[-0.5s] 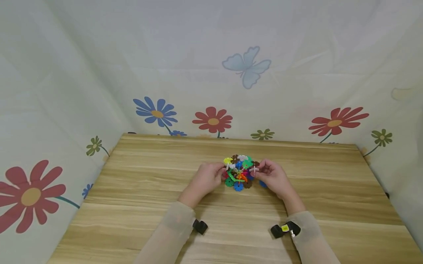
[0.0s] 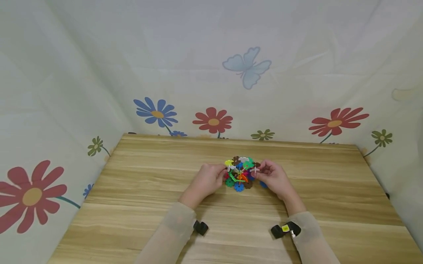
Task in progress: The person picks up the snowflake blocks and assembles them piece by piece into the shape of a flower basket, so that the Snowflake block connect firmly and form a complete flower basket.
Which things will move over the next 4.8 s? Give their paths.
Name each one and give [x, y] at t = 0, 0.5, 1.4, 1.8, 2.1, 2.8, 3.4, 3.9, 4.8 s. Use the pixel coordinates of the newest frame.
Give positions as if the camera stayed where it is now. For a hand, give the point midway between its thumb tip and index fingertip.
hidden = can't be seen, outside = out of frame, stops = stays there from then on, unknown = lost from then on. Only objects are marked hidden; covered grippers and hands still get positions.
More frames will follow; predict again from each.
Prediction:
blue snowflake block: [263, 185] [263, 185] [263, 185] [263, 185] [263, 185] [265, 181] [254, 175] stops
right hand: [251, 173] [250, 172] [250, 171] [251, 168] [254, 168] [259, 180] [252, 171] stops

